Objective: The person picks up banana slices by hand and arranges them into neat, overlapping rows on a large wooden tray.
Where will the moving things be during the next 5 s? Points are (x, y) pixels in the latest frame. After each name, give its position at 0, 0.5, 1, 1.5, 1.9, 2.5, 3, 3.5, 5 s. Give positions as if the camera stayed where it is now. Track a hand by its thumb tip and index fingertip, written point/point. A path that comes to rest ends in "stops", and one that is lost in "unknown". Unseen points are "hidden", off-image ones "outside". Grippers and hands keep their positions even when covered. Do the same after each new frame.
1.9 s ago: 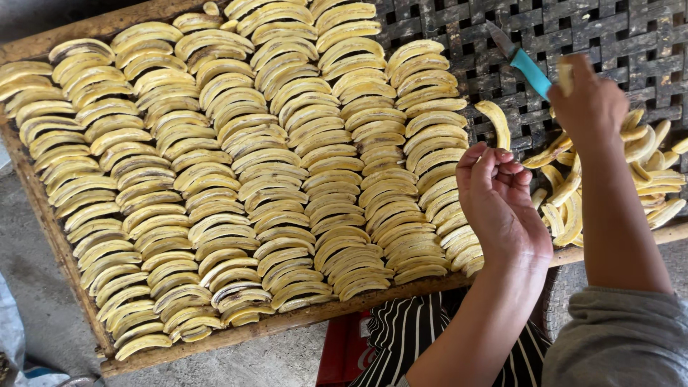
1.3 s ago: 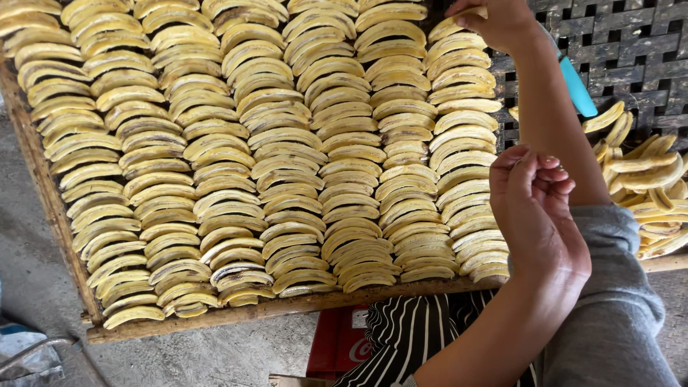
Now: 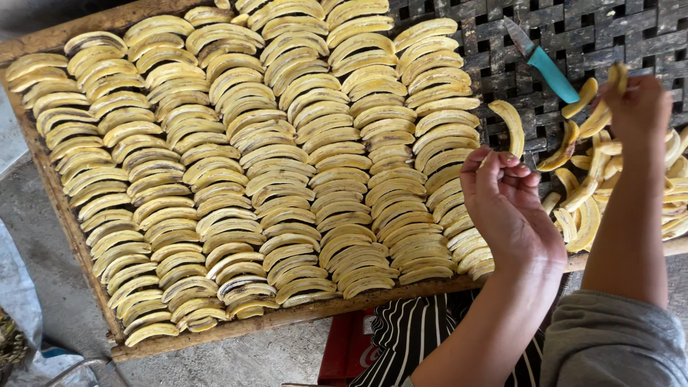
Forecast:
yellow banana slice: (617, 80) (416, 11) stops
yellow banana slice: hidden hidden hidden (651, 119) (627, 104) hidden hidden hidden hidden
left hand: (492, 155)/(486, 157) (473, 146)/(469, 144) (463, 147)/(461, 149) (481, 151)/(476, 151) (486, 150)/(481, 151) (465, 147)/(459, 149) (463, 154)/(459, 154) (483, 153)/(479, 155) (446, 146)/(439, 146)
right hand: (606, 88)/(609, 94) outside (491, 3)/outside (647, 132)/(657, 128) (624, 103)/(640, 99) unknown

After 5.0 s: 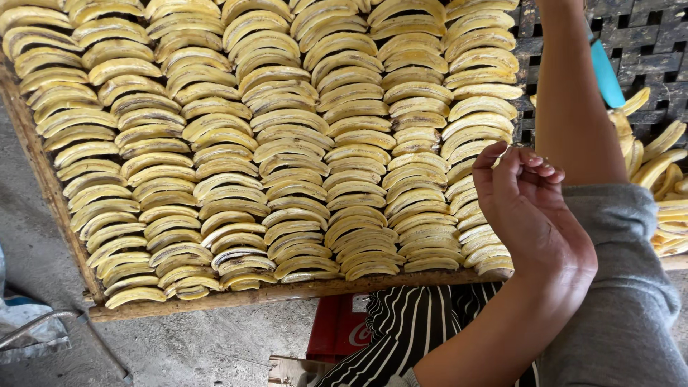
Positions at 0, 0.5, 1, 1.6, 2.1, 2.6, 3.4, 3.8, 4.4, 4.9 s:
left hand: (512, 151)/(502, 149) (508, 158)/(506, 157) (527, 161)/(522, 160) (517, 156)/(513, 156) (490, 143)/(489, 143) (488, 140)/(486, 136) (485, 149)/(486, 144) (495, 154)/(500, 152) (562, 154)/(579, 176) (675, 167)/(671, 164)

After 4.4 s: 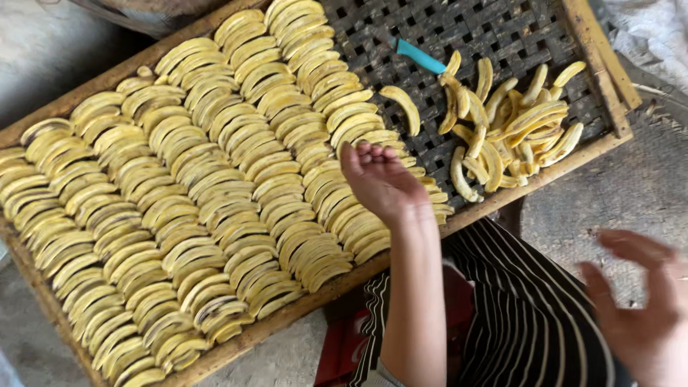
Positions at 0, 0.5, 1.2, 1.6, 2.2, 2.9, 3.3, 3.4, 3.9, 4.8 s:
knife with turquoise handle: (412, 52) (412, 52) (412, 52) (412, 52) (412, 52) (412, 52) (412, 52) (412, 52) (399, 63) (380, 81)
left hand: (344, 151)/(357, 157) (439, 129)/(436, 129) (360, 139)/(360, 138) (458, 137)/(459, 129) (520, 229)/(500, 206) (526, 217)/(501, 178) (518, 187)/(497, 152) (529, 174)/(509, 140) (491, 157)/(488, 126) (329, 145)/(337, 142)
right hand: (596, 266)/(617, 251) (506, 192)/(509, 172) (474, 135)/(471, 122) (510, 120)/(511, 105) (591, 103)/(591, 94) (532, 116)/(534, 99) (509, 150)/(486, 128) (496, 167)/(480, 140) (463, 172)/(472, 156) (390, 83)/(397, 63)

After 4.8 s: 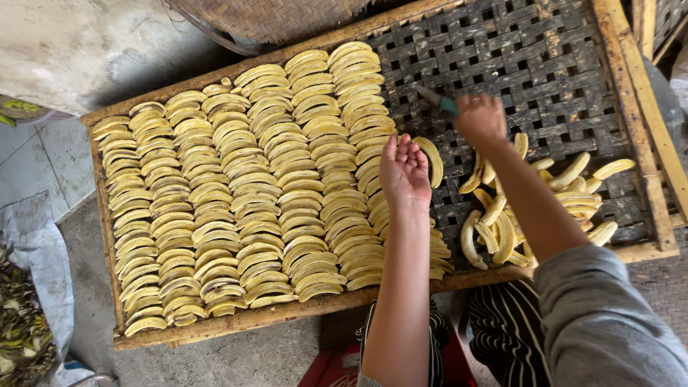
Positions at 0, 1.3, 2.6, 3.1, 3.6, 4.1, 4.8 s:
knife with turquoise handle: (446, 105) (534, 68) stops
long curved banana slice: (432, 158) (372, 26) (366, 43) stops
browned banana slice: hidden hidden hidden (496, 166) (464, 106) (404, 87) (403, 79)
left hand: (388, 139)/(396, 138) (438, 135)/(439, 135) (486, 135)/(488, 140) (652, 207)/(642, 203) (572, 136)/(573, 145) (490, 135)/(488, 137) (476, 143)/(475, 143)
right hand: (459, 117)/(470, 102) (412, 32)/(409, 30) (441, 69)/(447, 53) (492, 180)/(509, 173) (463, 108)/(474, 108) (413, 91)/(417, 76) (418, 82)/(418, 78)

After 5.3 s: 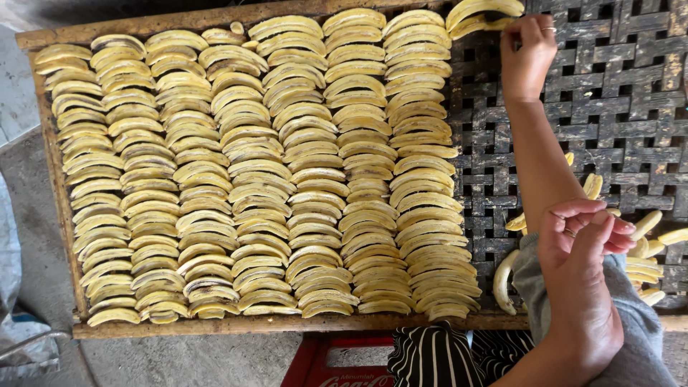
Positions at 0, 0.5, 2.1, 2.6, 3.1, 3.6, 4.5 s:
browned banana slice: (479, 24) (485, 25) (476, 23) (513, 11) stops
small yellow banana slice: (673, 236) (673, 236) (673, 236) (673, 236) outside (624, 104) (452, 10)
left hand: (603, 215)/(597, 208) (628, 225)/(627, 222) (442, 206)/(441, 205) (454, 211)/(472, 222) (491, 214)/(503, 221) (493, 215)/(495, 218) (394, 201)/(398, 200)
right hand: (508, 35)/(511, 34) (527, 51)/(530, 49) (529, 29)/(527, 21) outside outside (617, 97)/(626, 90) (455, 13)/outside

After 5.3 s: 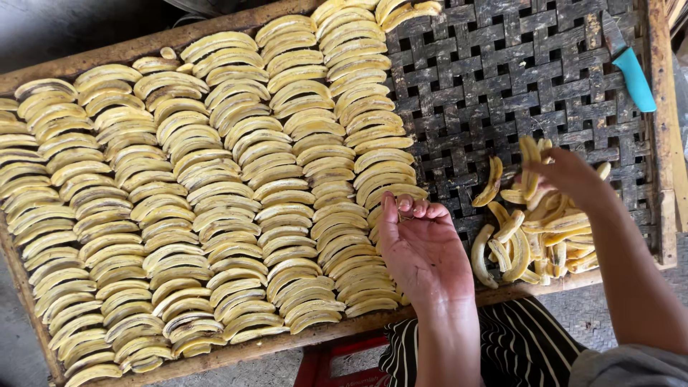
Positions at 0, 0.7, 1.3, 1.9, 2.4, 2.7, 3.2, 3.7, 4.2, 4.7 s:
flat banana slice: (530, 164) (410, 36) (404, 36) (407, 23) stops
pale banana slice: hidden (522, 141) (522, 141) (524, 155) (498, 122) (411, 42) (410, 30) (406, 53) stops
short banana piece: (510, 226) (510, 226) (510, 226) (510, 226) (510, 226) (510, 226) (510, 226) (510, 226) (512, 223) (524, 155)
left hand: (382, 201)/(391, 206) (398, 190)/(405, 195) (401, 189)/(407, 192) (468, 182)/(466, 174) (453, 172)/(401, 139) (430, 167)/(416, 140) (463, 204)/(452, 185) (473, 265)/(454, 243) (471, 275)/(457, 237) (474, 270)/(465, 237)
right hand: (524, 164)/(526, 169) (417, 33)/(432, 18) (427, 44)/(438, 31) (494, 167)/(515, 168) (445, 106)/(437, 98) (395, 42)/(389, 35) (392, 36)/(428, 15) (493, 217)/(501, 213) (498, 229)/(497, 222) (480, 251)/(481, 233)

